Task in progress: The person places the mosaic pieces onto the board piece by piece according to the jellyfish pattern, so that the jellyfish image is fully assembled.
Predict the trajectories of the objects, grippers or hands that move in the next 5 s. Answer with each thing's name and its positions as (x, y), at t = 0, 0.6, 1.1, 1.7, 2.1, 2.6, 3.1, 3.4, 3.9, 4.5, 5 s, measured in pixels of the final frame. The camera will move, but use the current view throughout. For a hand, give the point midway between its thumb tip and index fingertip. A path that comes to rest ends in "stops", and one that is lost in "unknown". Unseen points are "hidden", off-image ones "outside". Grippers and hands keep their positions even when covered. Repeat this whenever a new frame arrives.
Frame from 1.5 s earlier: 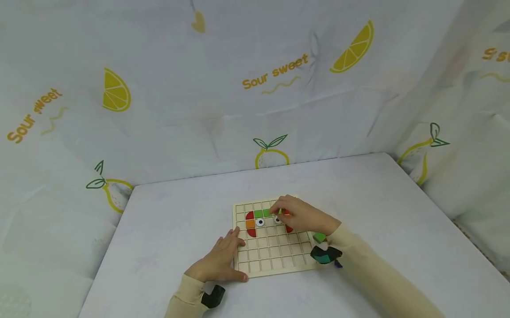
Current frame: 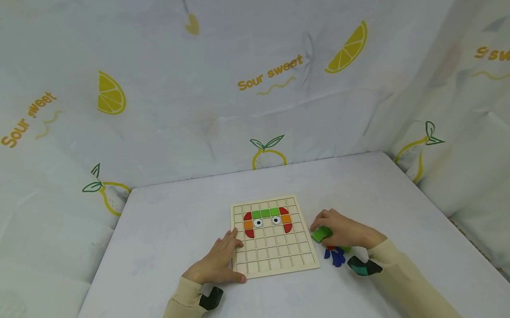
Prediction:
green square mosaic piece: (318, 235) (310, 222) (291, 218) (290, 234) (290, 234) (278, 223) (279, 229) stops
right hand: (322, 240) (314, 225) (295, 222) (294, 232) (297, 238) (284, 223) (283, 227) (284, 227) (285, 224) (323, 224) (329, 232)

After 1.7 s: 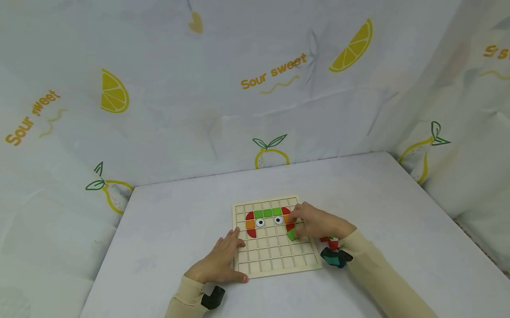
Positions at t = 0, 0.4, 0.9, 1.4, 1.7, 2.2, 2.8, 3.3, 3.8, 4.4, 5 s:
green square mosaic piece: (292, 234) (292, 234) (280, 223) (281, 229) stops
green square mosaic piece: (328, 231) (328, 231) (328, 231) (328, 231) (328, 231) (328, 231) (328, 231) (325, 229) (303, 208) (281, 212) (269, 227)
right hand: (297, 232) (299, 238) (286, 224) (286, 227) (286, 227) (287, 225) (326, 225) (332, 233) (311, 208) (289, 212) (276, 226)

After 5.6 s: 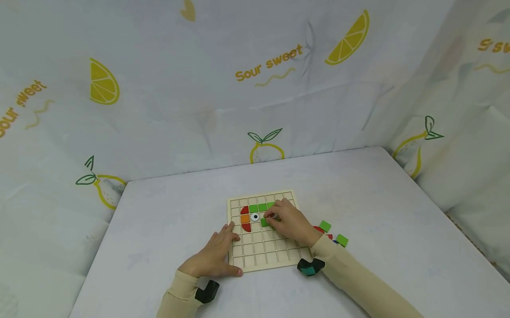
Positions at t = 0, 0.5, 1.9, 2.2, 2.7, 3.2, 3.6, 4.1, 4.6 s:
green square mosaic piece: (325, 226) (325, 226) (325, 226) (325, 226) (326, 227) (321, 222) (312, 212) (282, 206) (264, 210)
right hand: (271, 221) (271, 224) (300, 206) (323, 213) (330, 228) (326, 226) (317, 216) (287, 210) (267, 213)

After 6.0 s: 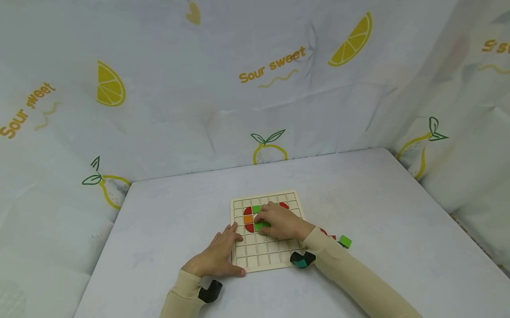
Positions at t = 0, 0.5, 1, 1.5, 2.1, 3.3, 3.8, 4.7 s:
green square mosaic piece: (345, 241) (345, 241) (345, 241) (345, 241) (344, 240) (306, 215) (281, 220) (271, 233)
right hand: (262, 230) (268, 224) (303, 218) (335, 225) (349, 243) (309, 218) (285, 222) (273, 234)

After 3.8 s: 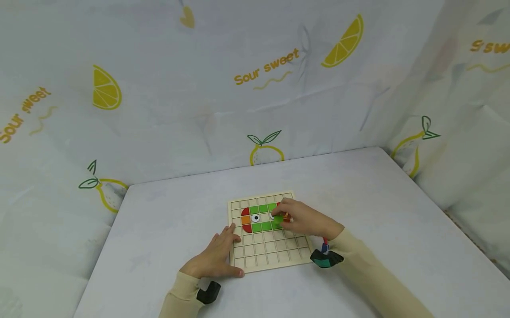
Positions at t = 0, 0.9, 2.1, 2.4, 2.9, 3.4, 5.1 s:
green square mosaic piece: (278, 220) (269, 233) stops
red quarter-circle mosaic piece: (318, 232) (318, 232) (318, 232) (318, 232) (317, 231) (315, 227) (278, 233)
right hand: (282, 222) (271, 234) (292, 216) (310, 216) (319, 230) (320, 230) (282, 236)

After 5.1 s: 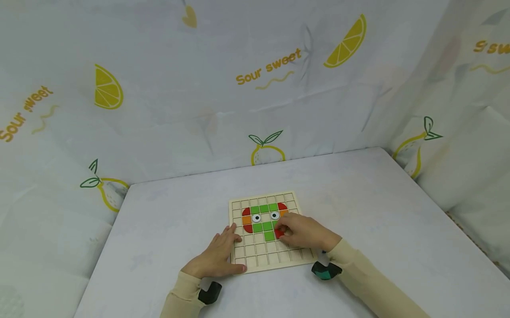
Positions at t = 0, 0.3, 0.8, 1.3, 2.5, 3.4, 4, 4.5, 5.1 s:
red quarter-circle mosaic piece: hidden hidden hidden hidden (328, 240) (325, 228) (302, 210) (285, 210) (267, 221)
right hand: (283, 236) (283, 237) (294, 224) (294, 223) (329, 239) (326, 234) (309, 214) (292, 213) (274, 223)

